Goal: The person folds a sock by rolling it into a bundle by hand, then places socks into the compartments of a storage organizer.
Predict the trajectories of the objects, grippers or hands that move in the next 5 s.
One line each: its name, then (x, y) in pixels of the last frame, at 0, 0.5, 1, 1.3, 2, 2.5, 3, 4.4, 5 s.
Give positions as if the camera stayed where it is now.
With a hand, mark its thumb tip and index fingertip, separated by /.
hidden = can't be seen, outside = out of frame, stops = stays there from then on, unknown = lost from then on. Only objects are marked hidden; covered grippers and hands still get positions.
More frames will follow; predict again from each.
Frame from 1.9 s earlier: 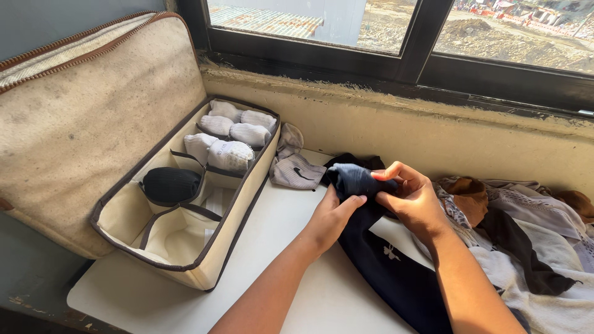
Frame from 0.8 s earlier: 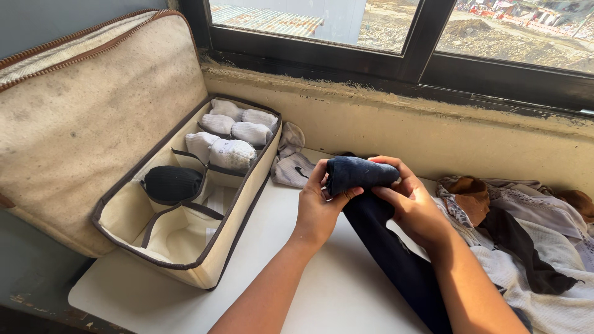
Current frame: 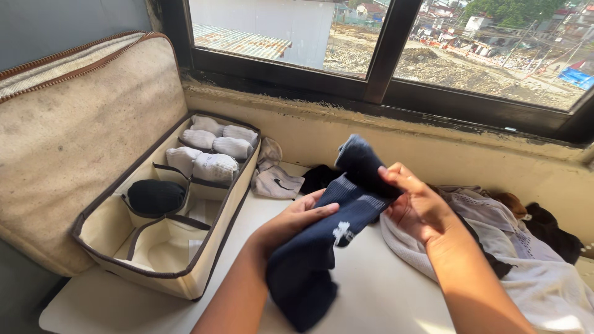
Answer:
navy blue socks with white logo: (336, 220) (349, 232) (375, 251) (359, 253) (365, 254) (367, 255) (369, 255) (351, 248) (349, 246)
left hand: (333, 208)/(344, 197) (342, 245)/(362, 244) (304, 277)/(340, 294) (323, 221)/(305, 206) (356, 219)/(346, 206) (364, 217)/(336, 212) (368, 227)/(367, 210) (353, 208)/(350, 199) (353, 208)/(349, 199)
right hand: (389, 168)/(395, 176) (388, 196)/(398, 189) (390, 203)/(393, 193) (373, 216)/(375, 200) (372, 219)/(359, 209) (368, 230)/(356, 225) (371, 218)/(361, 212) (393, 199)/(384, 188) (387, 198)/(373, 195)

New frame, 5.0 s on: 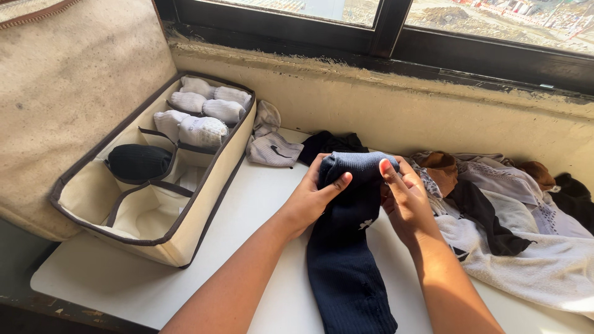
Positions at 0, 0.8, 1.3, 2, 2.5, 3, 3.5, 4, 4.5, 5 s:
navy blue socks with white logo: (345, 215) (342, 217) (362, 219) (356, 218) (356, 220) (345, 210) (350, 201) (350, 204) (350, 207) (355, 208)
left hand: (350, 174)/(347, 165) (343, 171)/(330, 157) (354, 203)/(352, 180) (350, 184)/(352, 192) (347, 186)/(353, 180) (349, 169)/(342, 169) (330, 165)/(314, 151) (345, 192)/(340, 162) (349, 180)/(348, 161) (349, 202)/(353, 181)
right hand: (389, 163)/(374, 161) (360, 177)/(366, 177) (378, 184)/(373, 163) (375, 178)/(366, 172) (352, 199)/(358, 174) (350, 194)/(362, 160) (362, 222)/(354, 195) (364, 177)/(363, 159) (355, 197)/(359, 164) (363, 190)/(362, 169)

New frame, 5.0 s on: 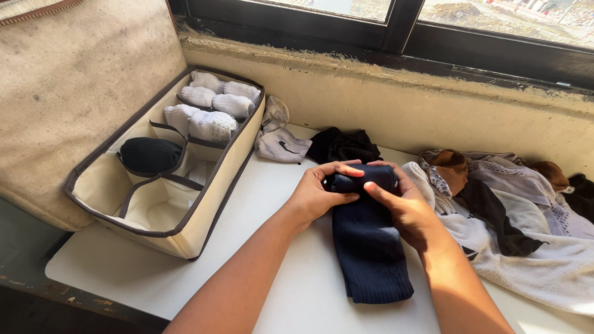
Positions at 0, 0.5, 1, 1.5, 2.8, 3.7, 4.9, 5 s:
navy blue socks with white logo: (362, 206) (364, 202) (366, 199) (369, 195) (367, 194) (359, 182) (361, 172) (360, 171)
left hand: (357, 200)/(361, 178) (357, 197)/(360, 163) (360, 198)/(365, 164) (361, 187)/(355, 160) (368, 206)/(363, 171) (356, 196)/(344, 163) (356, 180)/(337, 178) (353, 172)/(339, 178)
right hand: (371, 187)/(370, 167) (367, 194)/(375, 164) (369, 203)/(376, 169) (377, 193)/(381, 163) (376, 203)/(387, 168) (372, 198)/(374, 161) (365, 189)/(371, 168) (365, 187)/(371, 166)

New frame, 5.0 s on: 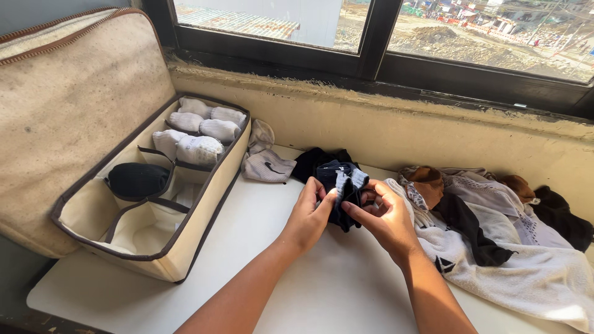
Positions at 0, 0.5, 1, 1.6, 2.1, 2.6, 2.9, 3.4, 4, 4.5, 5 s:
navy blue socks with white logo: (342, 191) (342, 189) (342, 189) (341, 190) (359, 189) (358, 201) (352, 200) (345, 206) (342, 199) (342, 209) (346, 206)
left hand: (335, 192)/(322, 198) (336, 196)/(331, 199) (334, 199)/(343, 187) (322, 213)/(339, 200) (336, 208)/(318, 175) (333, 227)/(348, 183) (341, 207)/(341, 195) (336, 196)/(339, 192) (320, 199)/(318, 192) (325, 195)/(333, 188) (336, 185)/(328, 185)
right hand: (345, 206)/(352, 186) (337, 207)/(355, 187) (337, 208)/(352, 181) (355, 222)/(355, 181) (367, 212)/(370, 180) (373, 223)/(366, 196) (362, 222)/(361, 202) (346, 231)/(357, 208) (358, 212)/(355, 204) (351, 219)/(348, 216) (337, 229)/(347, 202)

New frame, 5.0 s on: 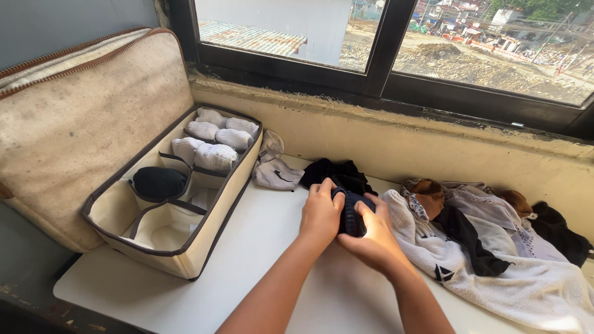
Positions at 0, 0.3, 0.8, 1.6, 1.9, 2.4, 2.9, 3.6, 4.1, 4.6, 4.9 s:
navy blue socks with white logo: (350, 212) (356, 206) (358, 207) (358, 205) (362, 208) (359, 214) (363, 214) (361, 216) (370, 215) (362, 199) (348, 197)
left hand: (341, 192)/(334, 191) (339, 185)/(331, 187) (339, 185)/(334, 188) (333, 185)/(336, 185) (340, 185)/(348, 187) (343, 189)/(344, 186) (354, 188)/(357, 184) (352, 173)/(356, 178) (353, 188)/(360, 185) (372, 187)/(358, 169) (337, 172)/(326, 173)
right hand: (342, 233)/(351, 208) (358, 229)/(368, 208) (376, 228)/(371, 212) (379, 186)/(376, 194) (385, 192)/(381, 200) (383, 192)/(384, 198) (369, 207)/(362, 205) (382, 213)/(357, 211) (398, 200)/(371, 210) (377, 197)/(371, 188) (351, 197)/(370, 191)

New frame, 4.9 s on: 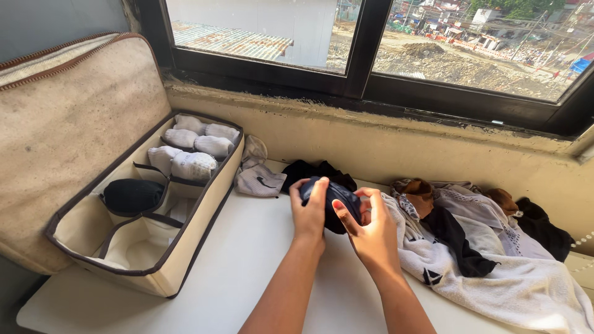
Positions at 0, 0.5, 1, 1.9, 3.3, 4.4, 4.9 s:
navy blue socks with white logo: (334, 204) (335, 206) (361, 224) (364, 217) (354, 231) (368, 206) (367, 219)
left hand: (323, 179)/(312, 179) (321, 180)/(323, 177) (349, 194)/(362, 203) (351, 202)/(348, 201) (334, 191)/(339, 193) (366, 194)/(356, 187) (335, 180)/(339, 209)
right hand: (337, 204)/(356, 197) (344, 207)/(348, 217) (392, 188)/(386, 200) (353, 244)/(362, 197) (342, 242)/(343, 214) (373, 194)/(374, 194) (354, 205)/(381, 219)

